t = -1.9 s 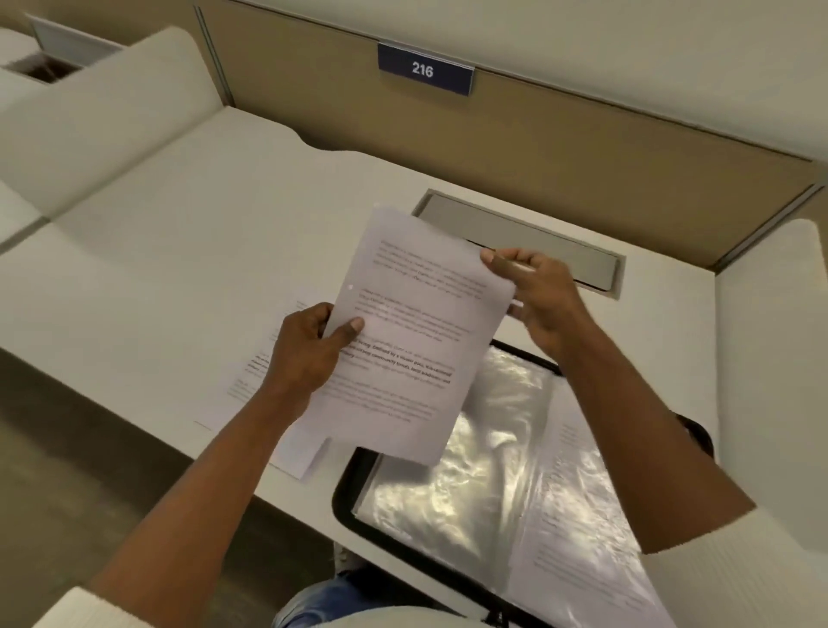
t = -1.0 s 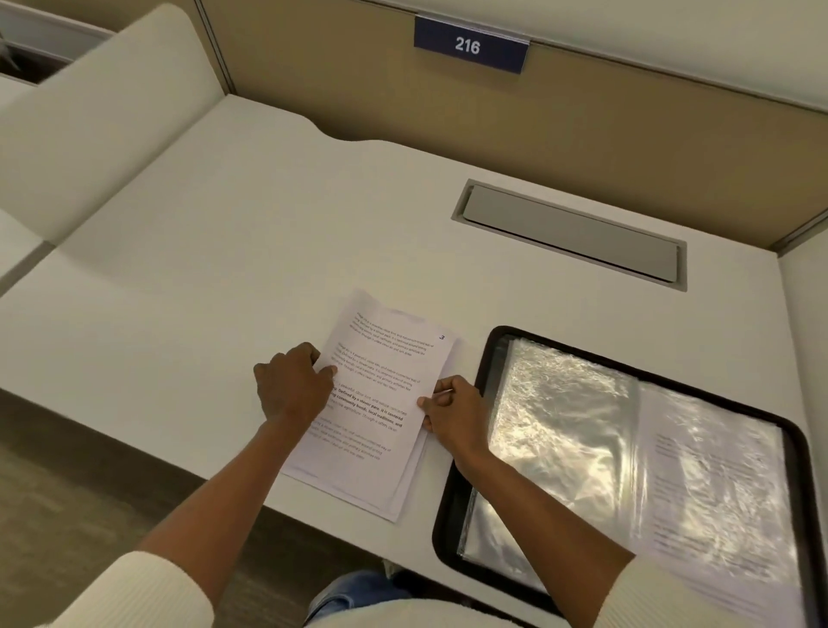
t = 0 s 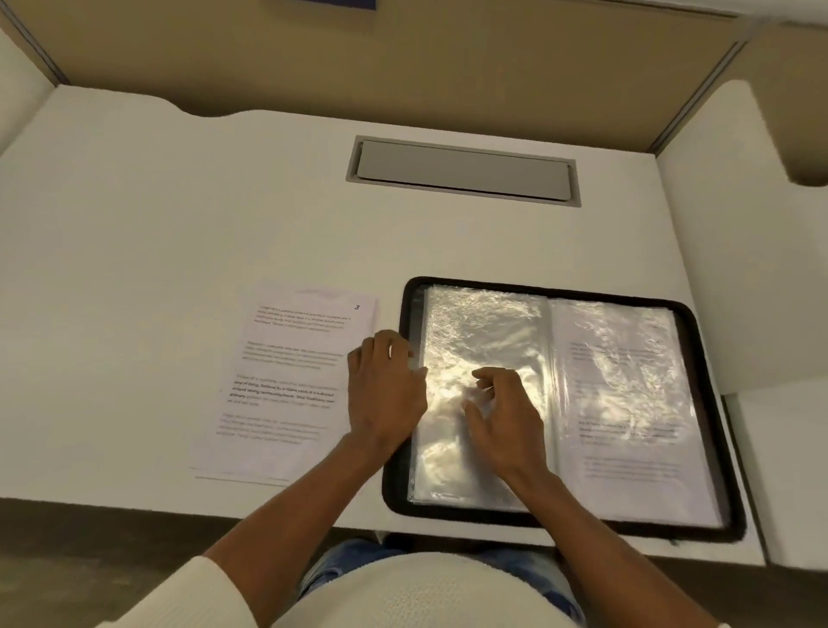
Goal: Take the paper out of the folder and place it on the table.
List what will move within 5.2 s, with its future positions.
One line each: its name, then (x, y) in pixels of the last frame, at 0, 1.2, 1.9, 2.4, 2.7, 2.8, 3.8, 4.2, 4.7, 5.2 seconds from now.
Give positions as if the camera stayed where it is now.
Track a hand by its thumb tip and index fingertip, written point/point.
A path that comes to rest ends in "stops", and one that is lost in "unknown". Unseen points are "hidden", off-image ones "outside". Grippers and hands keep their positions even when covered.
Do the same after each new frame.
clear plastic sleeve: (630, 408) (648, 412) (559, 417) (499, 403) (483, 397) (482, 397) (487, 392) stops
left hand: (421, 370)/(413, 357) (613, 432)/(581, 380) (567, 337)/(529, 349) (454, 348)/(453, 360) (432, 355)/(429, 380) (435, 355)/(426, 375) (610, 431)/(598, 374) (606, 434)/(592, 382) (600, 435)/(593, 382) (649, 382)/(617, 381)
right hand: (469, 402)/(480, 375) (643, 415)/(673, 384) (542, 423)/(589, 325) (527, 416)/(576, 335) (535, 411)/(546, 363) (535, 412)/(546, 367) (641, 382)/(677, 368) (646, 382)/(667, 364) (645, 344)/(672, 324) (651, 336)/(661, 330)

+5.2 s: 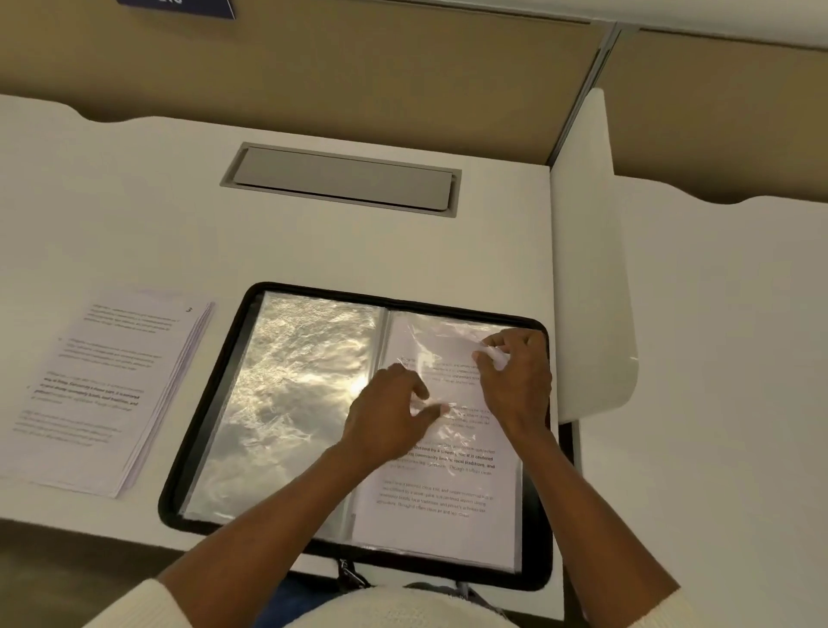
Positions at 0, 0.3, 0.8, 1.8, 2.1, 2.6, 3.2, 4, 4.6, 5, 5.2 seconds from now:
printed paper sheet: (446, 443) (446, 443) (446, 443) (454, 379) (462, 286) (411, 189) (220, 255) (76, 365) (107, 388) (108, 386) (101, 387)
left hand: (449, 403)/(424, 400) (434, 320)/(439, 359) (434, 337)/(440, 348) (444, 422)/(411, 361) (444, 425)/(413, 363) (436, 409)/(410, 362) (197, 285)/(188, 282) (22, 343)/(12, 350) (48, 368)/(29, 363) (56, 365)/(28, 355) (115, 354)/(95, 340)
right hand: (478, 354)/(486, 348) (470, 360)/(483, 349) (452, 311)/(467, 308) (473, 291)/(491, 269) (490, 207)/(496, 199) (454, 111)/(462, 110) (252, 144)/(263, 130) (140, 348)/(153, 339) (155, 377)/(186, 347) (152, 361)/(199, 333) (185, 373)/(209, 340)

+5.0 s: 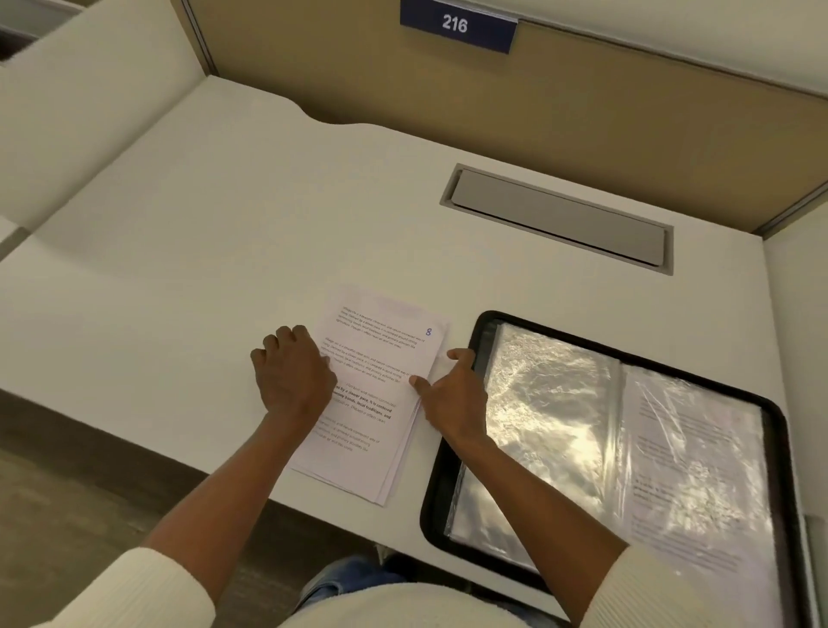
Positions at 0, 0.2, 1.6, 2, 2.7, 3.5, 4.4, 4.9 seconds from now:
printed paper sheet: hidden hidden hidden (703, 504) (703, 504) (703, 504) (715, 491) (708, 487)
clear plastic sleeve: (696, 489) (696, 489) (697, 501) (689, 480) (541, 449) stops
clear plastic sleeve: hidden hidden hidden (702, 507) (702, 507) (702, 507) (718, 502) (712, 501)
left hand: (323, 362)/(301, 349) (382, 362)/(363, 345) (717, 476)/(675, 468) (773, 446)/(701, 451) (522, 395)/(511, 413) (637, 450)/(613, 393) (734, 428)/(700, 443) (705, 404)/(698, 409)
right hand: (413, 375)/(449, 354) (458, 396)/(480, 368) (704, 513)/(764, 467) (696, 519)/(795, 443) (679, 500)/(725, 464) (707, 485)/(750, 480) (770, 462)/(781, 464) (751, 464)/(777, 467)

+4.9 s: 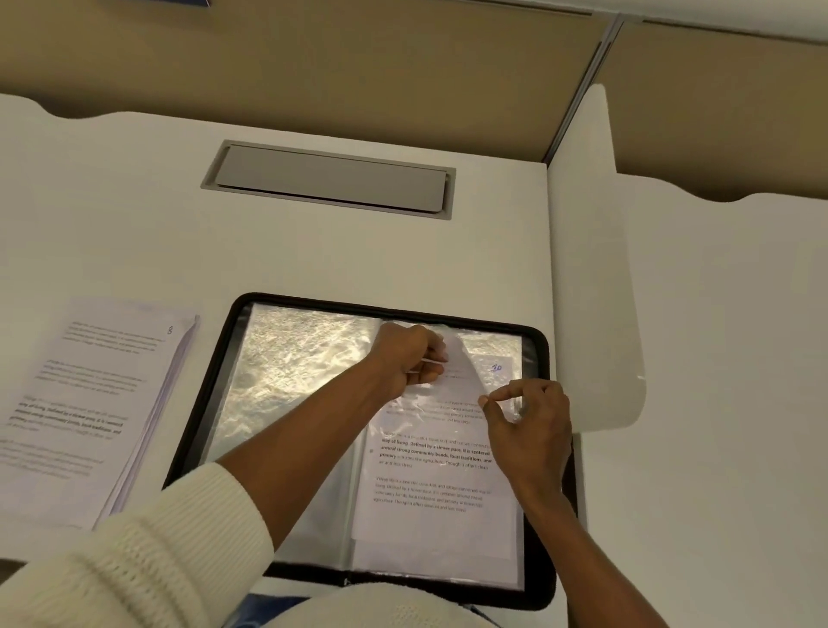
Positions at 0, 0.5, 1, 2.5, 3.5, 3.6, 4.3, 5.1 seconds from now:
printed paper sheet: (433, 434) (434, 439) (438, 445) (295, 258) (58, 385) (65, 400) (93, 409) (81, 407)
left hand: (440, 349)/(441, 354) (439, 345)/(443, 354) (430, 405)/(406, 373) (310, 340)/(239, 311) outside outside (20, 402)/outside (336, 448)/(334, 400)
right hand: (481, 400)/(498, 398) (444, 326)/(460, 314) (454, 358)/(469, 317) (329, 154)/(333, 154) (127, 380)/(143, 372) (126, 394)/(137, 388) (140, 401)/(163, 374) (377, 447)/(406, 422)

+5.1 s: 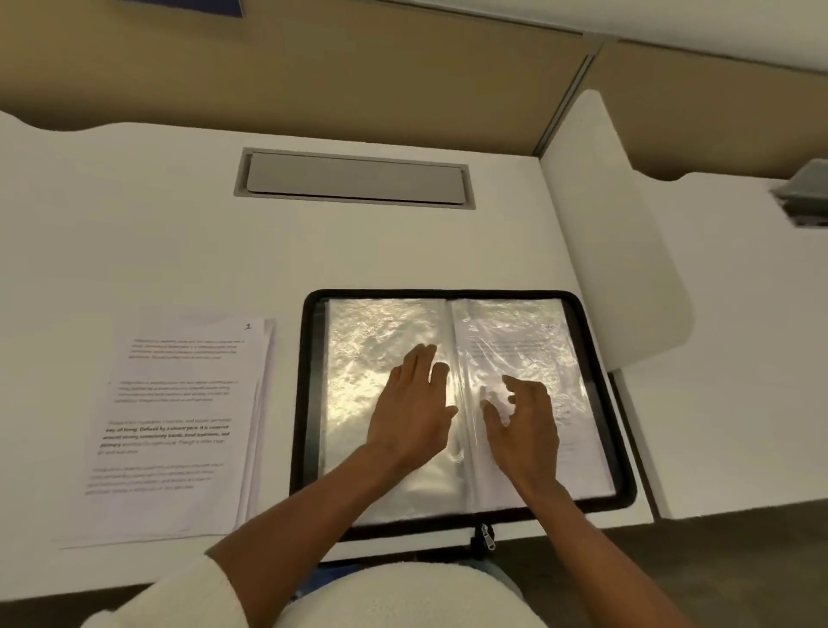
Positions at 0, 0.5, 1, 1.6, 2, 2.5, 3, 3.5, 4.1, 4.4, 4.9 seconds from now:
clear plastic sleeve: (530, 395) (530, 395) (532, 396) (472, 382) (398, 413) (396, 406) stops
left hand: (454, 409)/(441, 369) (498, 435)/(479, 378) (526, 385)/(490, 376) (439, 349)/(442, 357) (360, 366)/(356, 375) (346, 364)/(322, 369) (442, 353)/(415, 335) (525, 339)/(508, 355) (507, 316)/(511, 324) (505, 304)/(506, 318) (483, 305)/(496, 322)
right hand: (484, 402)/(503, 378) (547, 410)/(582, 397) (535, 415)/(544, 390) (479, 492)/(465, 412) (493, 438)/(489, 381) (533, 370)/(543, 341) (541, 326)/(556, 305) (548, 320)/(553, 316) (530, 289)/(547, 292) (501, 298)/(511, 288) (519, 317)/(509, 297)

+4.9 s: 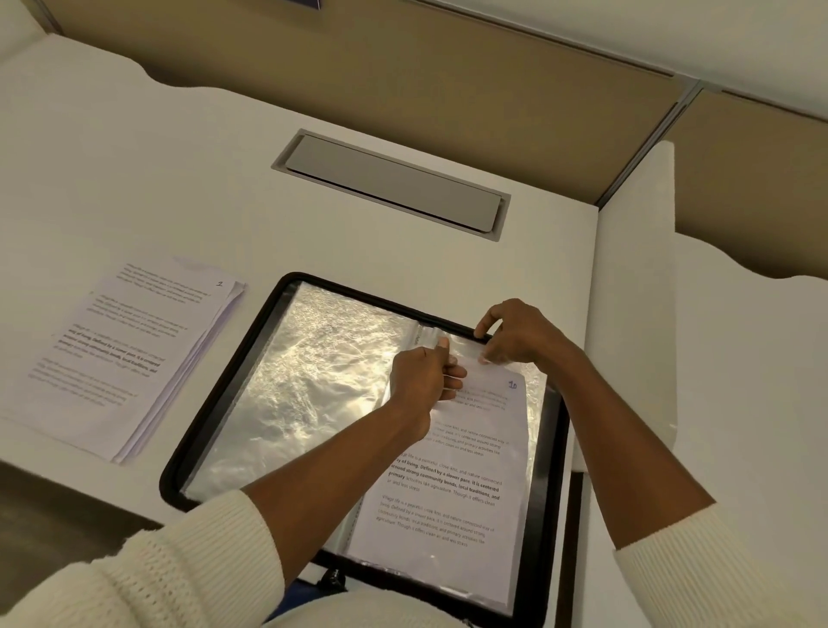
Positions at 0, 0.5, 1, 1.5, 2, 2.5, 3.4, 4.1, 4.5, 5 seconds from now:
printed paper sheet marked 10: (446, 474) (448, 471) (459, 457) (493, 355) (518, 226) (375, 264) (94, 310) (103, 342) (112, 349) (96, 339)
left hand: (443, 339)/(454, 362) (448, 339)/(456, 362) (452, 428)/(424, 375) (457, 468)/(427, 386) (457, 468)/(428, 389) (348, 301)/(304, 261) (57, 285)/(54, 294) (73, 309)/(57, 317) (80, 324)/(54, 302) (253, 354)/(240, 348)
right hand: (480, 365)/(479, 340) (474, 371)/(474, 351) (500, 362)/(505, 354) (530, 272)/(536, 267) (578, 142)/(578, 137) (440, 157)/(456, 156) (190, 320)/(205, 310) (167, 356)/(208, 332) (166, 353)/(217, 327) (272, 383)/(317, 356)

